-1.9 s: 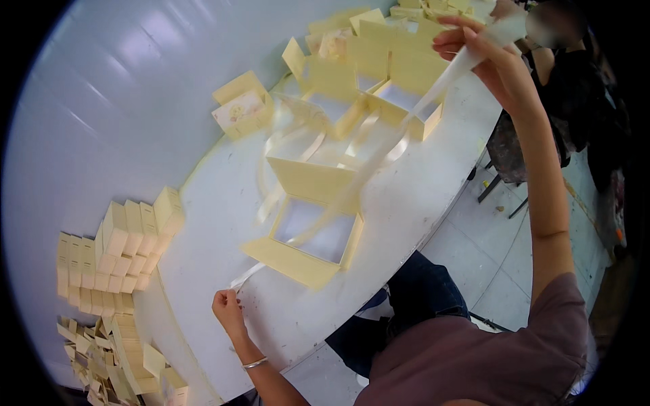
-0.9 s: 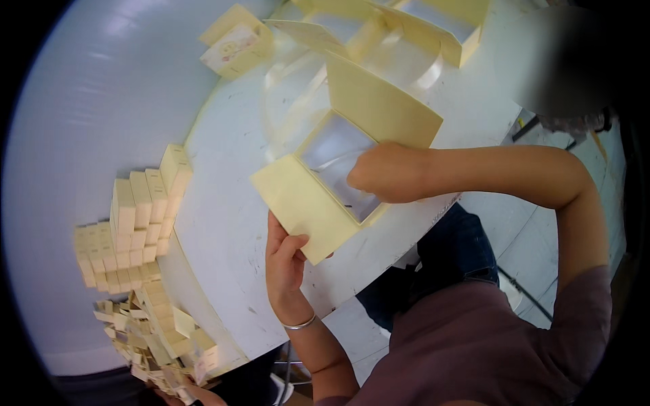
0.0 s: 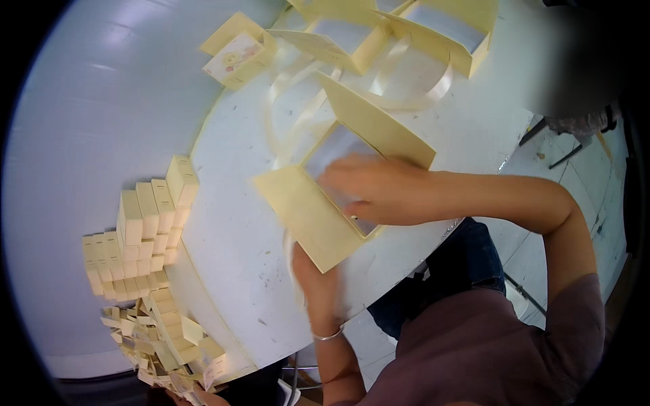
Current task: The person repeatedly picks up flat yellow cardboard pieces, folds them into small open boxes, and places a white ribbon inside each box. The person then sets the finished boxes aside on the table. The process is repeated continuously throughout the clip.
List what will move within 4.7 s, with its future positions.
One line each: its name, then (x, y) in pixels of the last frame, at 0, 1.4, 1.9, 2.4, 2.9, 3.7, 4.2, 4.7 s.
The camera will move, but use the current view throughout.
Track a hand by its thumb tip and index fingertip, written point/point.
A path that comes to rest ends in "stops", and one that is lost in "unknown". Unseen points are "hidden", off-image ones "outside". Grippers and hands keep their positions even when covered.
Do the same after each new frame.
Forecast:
yellow cardboard gift box: (342, 175) (392, 14) (384, 14) stops
white satin ribbon: (297, 269) (323, 105) (327, 90) stops
stack of yellow boxes: (143, 223) (143, 223) (143, 223) (143, 223) (143, 223) (146, 215) (151, 212) (158, 213)
yellow cardboard gift box: hidden (127, 216) (127, 216) (127, 216) (127, 216) (132, 205) (138, 201) (144, 201)
left hand: (326, 243)/(318, 235) (288, 174)/(276, 165) (186, 215)/(164, 222) (129, 276)/(133, 282) (145, 278)/(153, 277) (139, 259)/(154, 249) (140, 246)/(154, 245) (159, 250)/(168, 242)
right hand: (357, 206)/(341, 196) (413, 44)/(403, 23) (346, 219)/(320, 202) (207, 183)/(213, 178) (178, 167)/(198, 166) (157, 178)/(167, 188) (159, 183)/(168, 191) (156, 178)/(162, 193)

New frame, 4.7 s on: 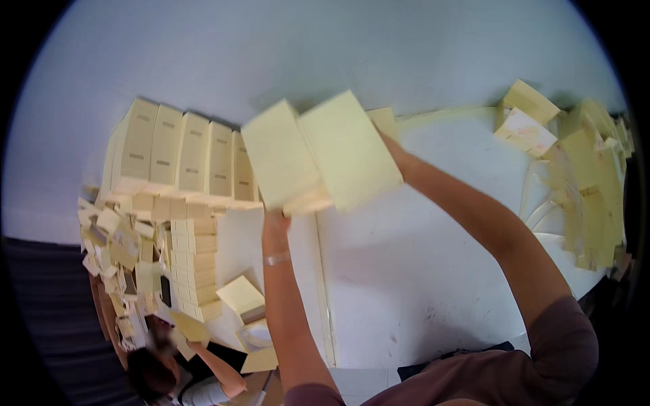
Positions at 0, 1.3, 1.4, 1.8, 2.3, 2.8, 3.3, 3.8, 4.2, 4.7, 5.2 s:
stack of yellow boxes: (320, 154) (411, 296) stops
yellow cardboard gift box: (350, 147) (511, 323) (525, 327) (532, 317) (517, 313) (514, 315) (510, 314) (524, 313) (529, 317) (549, 355) (549, 355)
white satin ribbon: hidden hidden hidden hidden hidden hidden hidden (515, 302) (511, 311) (557, 336) (545, 356)
left hand: (267, 188)/(278, 181) (471, 351)/(478, 354) (480, 352)/(487, 357) (507, 332)/(527, 333) (503, 305)/(507, 282) (506, 310)/(515, 273) (500, 306)/(500, 290) (491, 316)/(491, 300) (502, 322)/(501, 300) (542, 352)/(546, 343) (521, 363)/(531, 348)
right hand: (373, 124)/(348, 137) (491, 326)/(480, 285) (522, 309)/(506, 284) (543, 298)/(524, 301) (533, 310)/(544, 286) (514, 296)/(526, 274) (510, 287)/(518, 274) (556, 271)/(558, 259) (521, 299)/(519, 296) (562, 346)/(560, 344) (561, 342)/(554, 340)

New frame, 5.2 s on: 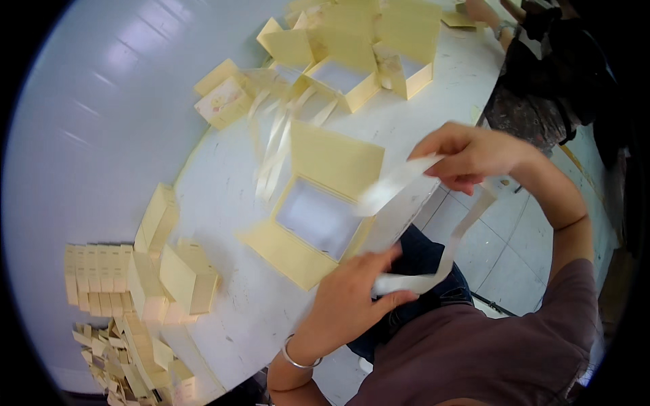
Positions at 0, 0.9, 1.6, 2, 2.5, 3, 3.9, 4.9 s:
white satin ribbon: (462, 223) (360, 223) (351, 242) (324, 241) (342, 163) (341, 206) (286, 202) (312, 160)
left hand: (398, 282)/(380, 245) (254, 265)/(229, 249) (279, 253)/(265, 244) (286, 246)/(274, 236) (251, 263)/(251, 269) (270, 275)/(263, 271) (271, 229)/(267, 236) (277, 262)/(284, 261)
right hand: (427, 171)/(417, 186) (292, 203)/(287, 206) (302, 229)/(303, 229) (304, 223)/(284, 221) (450, 19)/(429, 34) (277, 190)/(303, 170) (294, 173)/(292, 162) (181, 36)/(186, 47)

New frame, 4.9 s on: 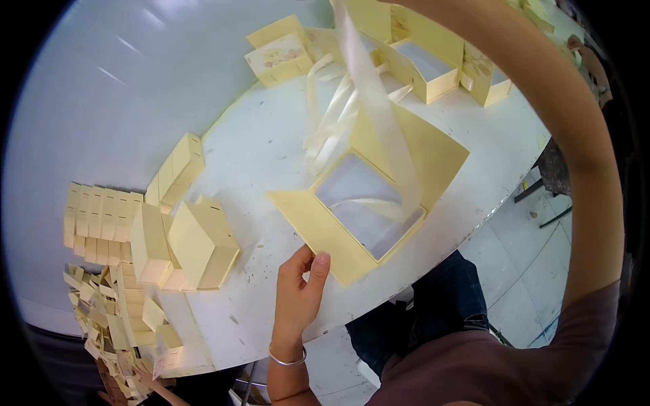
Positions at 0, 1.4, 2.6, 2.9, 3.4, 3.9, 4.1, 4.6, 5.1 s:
yellow cardboard gift box: (368, 203) (364, 201) (432, 117) (441, 67) (439, 77) stops
white satin ribbon: (391, 142) (359, 181) (353, 210) (366, 153) stops
yellow cardboard gift box: (203, 244) (203, 244) (203, 244) (203, 244) (195, 240) (374, 248) (376, 258) (356, 230) (353, 237)
left hand: (326, 252)/(329, 251) (351, 271)/(345, 256) (301, 275)/(300, 276) (311, 220)/(288, 211) (223, 274)/(187, 259) (303, 307)/(294, 299) (374, 296)/(355, 269) (376, 250)/(325, 227) (328, 214)/(319, 199)
right hand: outside (388, 220)/(386, 221) (453, 172)/(459, 154) (466, 110)/(457, 89) (457, 199)/(450, 174) (402, 230)/(390, 200) (370, 235)/(372, 213) (396, 260)/(379, 213) (381, 292)/(381, 230)

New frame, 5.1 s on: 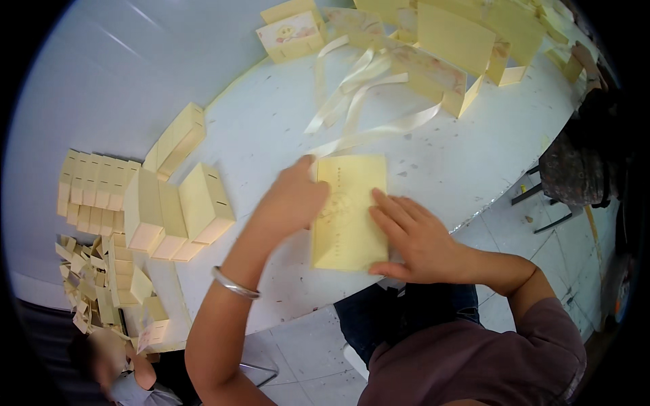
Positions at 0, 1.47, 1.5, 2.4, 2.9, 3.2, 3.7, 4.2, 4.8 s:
yellow cardboard gift box: (349, 211) (394, 197) (394, 197) (394, 197) (378, 186) (378, 186) (382, 179) stops
white satin ribbon: hidden (359, 109) (355, 114) (398, 193) (382, 165) (384, 171) (388, 170) (374, 138) (427, 133)
left hand: (325, 186)/(317, 172) (283, 105)/(374, 112) (265, 98)/(352, 95) (268, 199)/(251, 175) (328, 212)/(308, 188) (333, 214)/(319, 193) (338, 215)/(330, 201) (248, 264)/(246, 265) (298, 234)/(275, 191)
right hand: (375, 270)/(379, 205) (362, 114)/(364, 135) (376, 124)/(380, 144) (369, 152)/(373, 153) (364, 209)/(360, 205) (365, 208)/(363, 205) (352, 199)/(353, 199) (442, 84)/(431, 78) (427, 55)/(396, 55)

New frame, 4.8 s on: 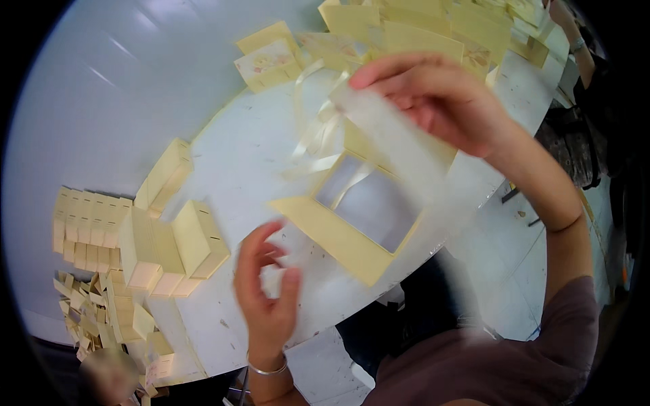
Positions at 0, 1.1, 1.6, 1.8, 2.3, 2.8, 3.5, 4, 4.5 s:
yellow cardboard gift box: (366, 201) (355, 209) (341, 223) (345, 222) (347, 220) (346, 220) (349, 215) (368, 193) (410, 110)
white satin ribbon: (406, 157) (352, 170) (375, 151) (378, 148) (377, 150) (374, 148) (364, 156) (339, 156) (347, 203)
left hand: (293, 263)/(267, 225) (327, 285)/(322, 278) (342, 278)/(335, 264) (349, 267)/(342, 252) (353, 250)/(345, 234) (344, 260)/(336, 243) (341, 270)/(333, 257) (306, 276)/(303, 273) (309, 267)/(305, 269)
right hand: (401, 80)/(370, 84) (398, 219)/(393, 221) (393, 227)/(387, 229) (392, 225)/(388, 225) (390, 233)/(385, 233) (392, 230)/(387, 230) (383, 242)/(387, 246) (396, 269)/(402, 242) (432, 167)/(445, 149)

